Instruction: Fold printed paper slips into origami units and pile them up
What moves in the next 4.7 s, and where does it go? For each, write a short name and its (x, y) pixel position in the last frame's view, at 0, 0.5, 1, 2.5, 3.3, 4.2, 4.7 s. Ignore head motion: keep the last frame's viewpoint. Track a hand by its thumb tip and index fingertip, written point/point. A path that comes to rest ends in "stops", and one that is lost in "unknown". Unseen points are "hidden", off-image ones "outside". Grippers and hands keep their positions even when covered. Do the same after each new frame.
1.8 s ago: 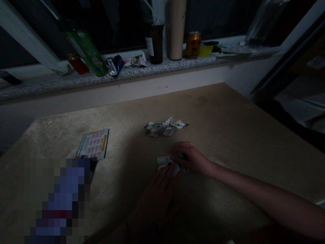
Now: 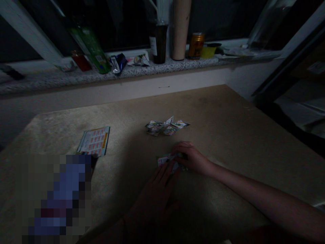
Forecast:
left hand: (178, 202)/(180, 170) (180, 203)/(180, 170) (183, 207)/(180, 171) (182, 208)/(176, 173) (181, 214)/(171, 176) (181, 216)/(168, 177) (177, 213)/(166, 175)
right hand: (175, 159)/(172, 156) (175, 159)/(172, 156) (181, 178)/(170, 162) (184, 195)/(175, 174) (174, 199)/(167, 178) (189, 188)/(180, 173) (194, 188)/(183, 175)

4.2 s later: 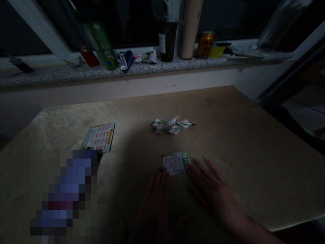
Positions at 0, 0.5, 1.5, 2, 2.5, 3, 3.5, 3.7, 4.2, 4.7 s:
printed paper slip with green edge: (176, 163) (177, 164) (172, 162) (174, 166) (174, 163) (174, 162) (173, 157) stops
left hand: (185, 216)/(173, 175) (181, 213)/(170, 174) (167, 167)/(167, 151) (174, 180)/(171, 156) (173, 177)/(171, 156) (173, 177)/(173, 158) (172, 176)/(175, 159) (173, 185)/(172, 165) stops
right hand: (194, 188)/(185, 172) (199, 188)/(188, 174) (180, 187)/(167, 162) (182, 184)/(169, 160) (183, 180)/(172, 166) (183, 176)/(174, 169) (181, 166)/(178, 166) (180, 159)/(178, 160) (175, 148)/(178, 150) (175, 148)/(177, 147)

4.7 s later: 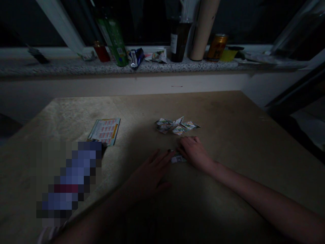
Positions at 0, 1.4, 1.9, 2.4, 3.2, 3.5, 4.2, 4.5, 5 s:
left hand: (171, 184)/(174, 163) (181, 191)/(180, 160) (183, 193)/(180, 161) (184, 194)/(181, 160) (181, 195)/(182, 161) (181, 193)/(183, 161) (174, 196)/(177, 164) unknown
right hand: (178, 148)/(180, 148) (178, 148)/(181, 148) (178, 148)/(181, 148) (178, 147)/(181, 147) (184, 154)/(178, 146) (192, 176)/(183, 160) (193, 176)/(183, 159) (187, 185)/(178, 162) (183, 187)/(176, 162)

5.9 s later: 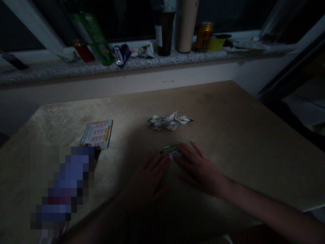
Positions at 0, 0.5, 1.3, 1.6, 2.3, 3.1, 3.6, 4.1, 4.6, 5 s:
left hand: (169, 187)/(172, 162) (169, 187)/(172, 162) (171, 188)/(172, 157) (174, 188)/(173, 156) (177, 184)/(172, 153) (176, 179)/(171, 152) (174, 179)/(170, 152) (172, 176)/(166, 149) (168, 171)/(167, 150) (169, 176)/(174, 157)
right hand: (183, 176)/(174, 159) (185, 172)/(178, 156) (184, 188)/(174, 157) unknown

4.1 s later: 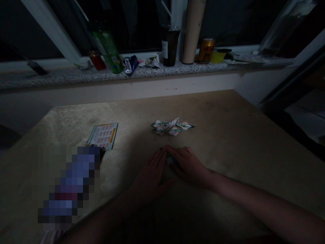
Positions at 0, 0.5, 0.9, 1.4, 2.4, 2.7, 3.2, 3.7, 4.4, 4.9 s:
left hand: (173, 180)/(168, 153) (168, 174)/(169, 154) (169, 179)/(175, 161) (165, 174)/(171, 158) (169, 184)/(173, 160) (171, 185)/(175, 162) (172, 193)/(175, 162) unknown
right hand: (174, 165)/(165, 148) (174, 165)/(167, 147) (176, 164)/(168, 154) (179, 165)/(173, 159) (185, 167)/(177, 162) (186, 165)/(177, 160) (186, 165)/(181, 161) (185, 164)/(179, 161) (174, 153)/(178, 150) (173, 152)/(177, 150)

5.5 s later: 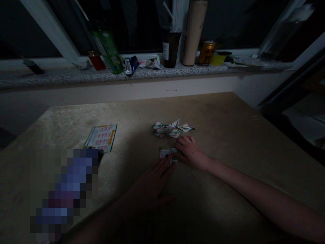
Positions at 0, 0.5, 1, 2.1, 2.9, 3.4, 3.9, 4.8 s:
right hand: (173, 154)/(177, 152) (174, 154)/(177, 151) (173, 154)/(177, 151) (185, 171)/(179, 158) (183, 174)/(178, 160) (186, 169)/(180, 158) (187, 165)/(182, 155) (185, 172)/(179, 162)

